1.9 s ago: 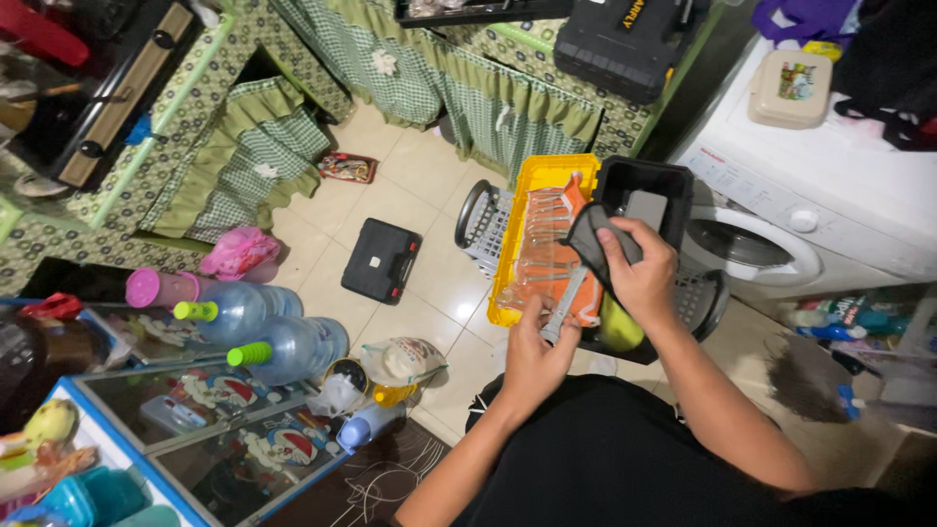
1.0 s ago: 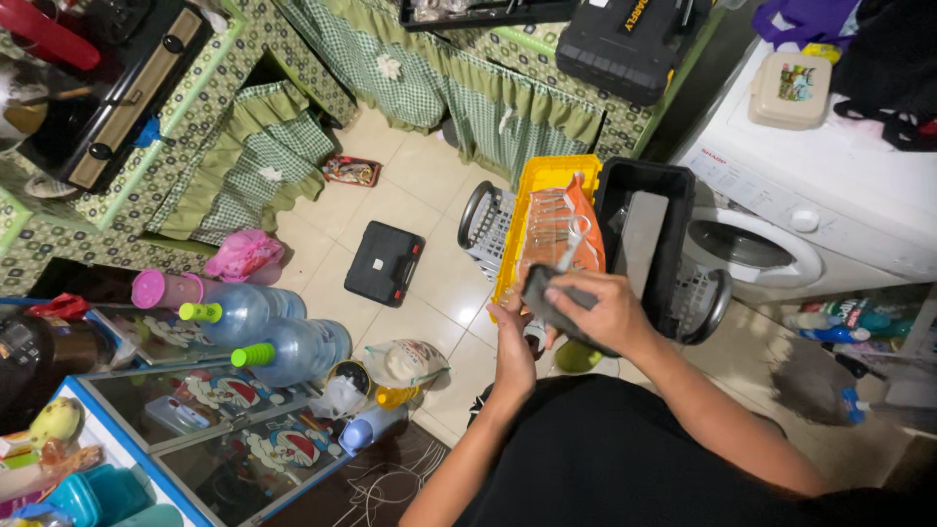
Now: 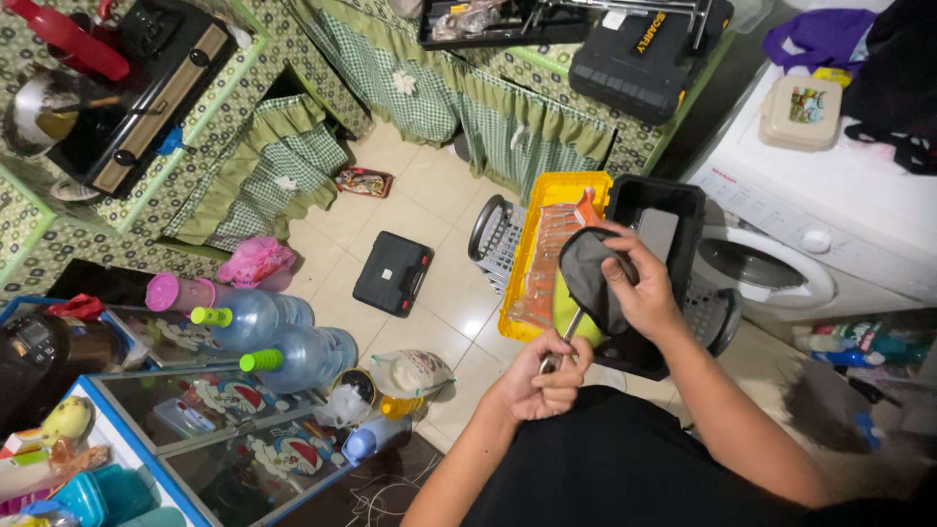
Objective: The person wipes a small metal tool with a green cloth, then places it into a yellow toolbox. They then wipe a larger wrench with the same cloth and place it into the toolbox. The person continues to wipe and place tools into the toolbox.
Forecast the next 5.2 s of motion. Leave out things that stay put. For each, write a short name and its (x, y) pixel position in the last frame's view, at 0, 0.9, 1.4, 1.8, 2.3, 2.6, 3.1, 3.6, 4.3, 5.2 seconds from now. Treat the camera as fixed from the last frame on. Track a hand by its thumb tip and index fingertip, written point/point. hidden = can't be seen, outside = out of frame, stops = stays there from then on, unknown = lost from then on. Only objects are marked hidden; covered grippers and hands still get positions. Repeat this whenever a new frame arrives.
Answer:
silver combination wrench: (577, 316) (600, 295) (583, 266) (570, 274) (597, 285) (641, 290) (683, 321) (694, 307) (627, 283) (589, 278)
gray and lime green cloth: (590, 281) (629, 274) (567, 281) (562, 300) (584, 329) (625, 331) (679, 317) (708, 291) (640, 250) (620, 234)
left hand: (568, 343)/(575, 361) (562, 312)/(571, 334) (515, 298)/(559, 305) (514, 301)/(558, 293) (533, 319)/(573, 302) (575, 323)/(616, 331) (658, 338)/(666, 354) (677, 338)/(674, 349) (610, 309)/(607, 318) (559, 308)/(561, 319)
right hand: (602, 260)/(604, 247) (632, 233)/(641, 236) (569, 293)/(580, 282) (572, 311)/(574, 303) (586, 336)/(589, 326) (618, 346)/(619, 334) (693, 310)/(696, 306) (707, 270)/(714, 265) (651, 230)/(661, 226) (623, 225)/(636, 211)

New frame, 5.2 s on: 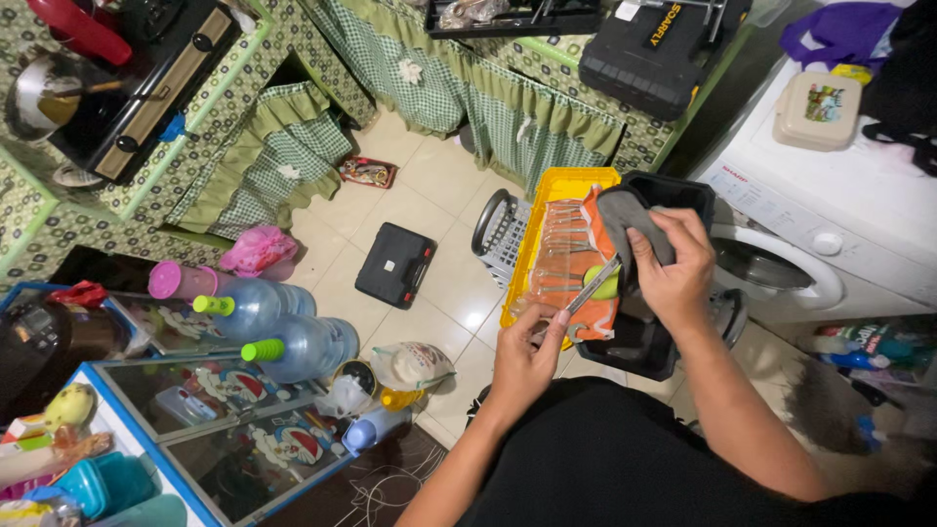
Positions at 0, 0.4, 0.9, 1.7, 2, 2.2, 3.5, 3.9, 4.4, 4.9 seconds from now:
silver combination wrench: (593, 285) (597, 300) (588, 297) (566, 282) (564, 282) (553, 276) (516, 287) (523, 294) (589, 311) (600, 278)
gray and lime green cloth: (627, 242) (623, 286) (620, 283) (562, 286) (576, 254) (569, 261) (550, 280) (553, 294) (616, 301) (567, 302)
left hand: (562, 315)/(563, 325) (567, 327)/(568, 336) (561, 321)/(566, 329) (540, 304)/(552, 322) (539, 301)/(553, 319) (529, 298)/(543, 317) (480, 302)/(494, 321) (493, 309)/(497, 329) (548, 312)/(564, 341) (554, 304)/(581, 334)
right hand: (630, 233)/(643, 219) (643, 240)/(629, 245) (659, 250)/(633, 243) (572, 290)/(569, 277) (574, 267)/(575, 256) (564, 256)/(563, 246) (578, 228)/(565, 220) (587, 254)/(565, 247) (681, 281)/(636, 271) (581, 321)/(586, 302)

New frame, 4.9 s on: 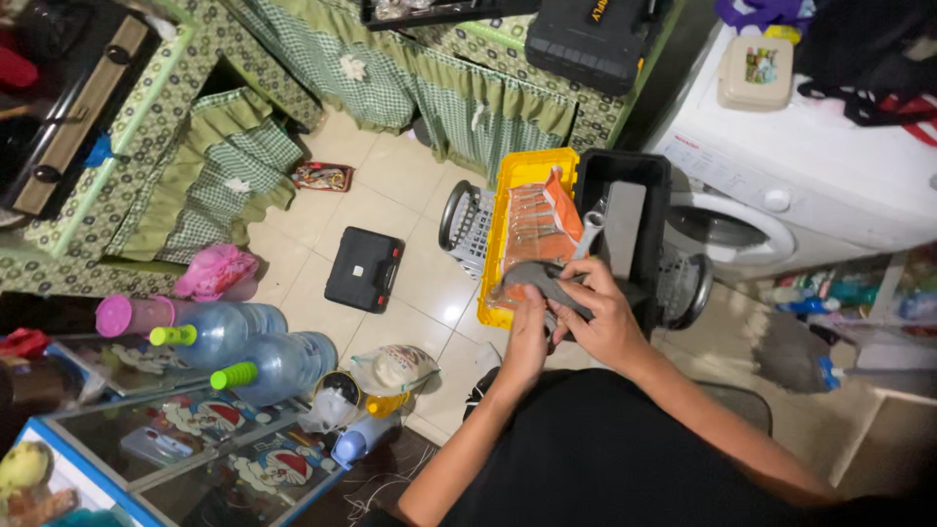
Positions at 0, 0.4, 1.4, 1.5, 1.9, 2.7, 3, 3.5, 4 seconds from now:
silver combination wrench: (575, 259) (557, 256) (576, 285) (582, 274) (586, 275) (596, 307) (598, 295) (592, 285) (575, 275)
gray and lime green cloth: (546, 287) (552, 301) (580, 260) (595, 238) (596, 238) (628, 297) (616, 280) (627, 259) (594, 271)
left hand: (533, 291)/(563, 317) (491, 301)/(539, 297) (545, 299)/(564, 319) (554, 301)/(565, 322) (562, 310)/(567, 331) (571, 331)/(565, 347) (581, 316)/(577, 327) (564, 301)/(562, 329) (546, 298)/(558, 320)
right hand: (562, 305)/(565, 284) (555, 323)/(546, 298) (595, 247)/(590, 227) (610, 227)/(608, 213) (627, 219)/(626, 200) (632, 269)/(615, 257) (637, 251)/(630, 252) (639, 246)/(641, 234) (625, 218)/(582, 223)

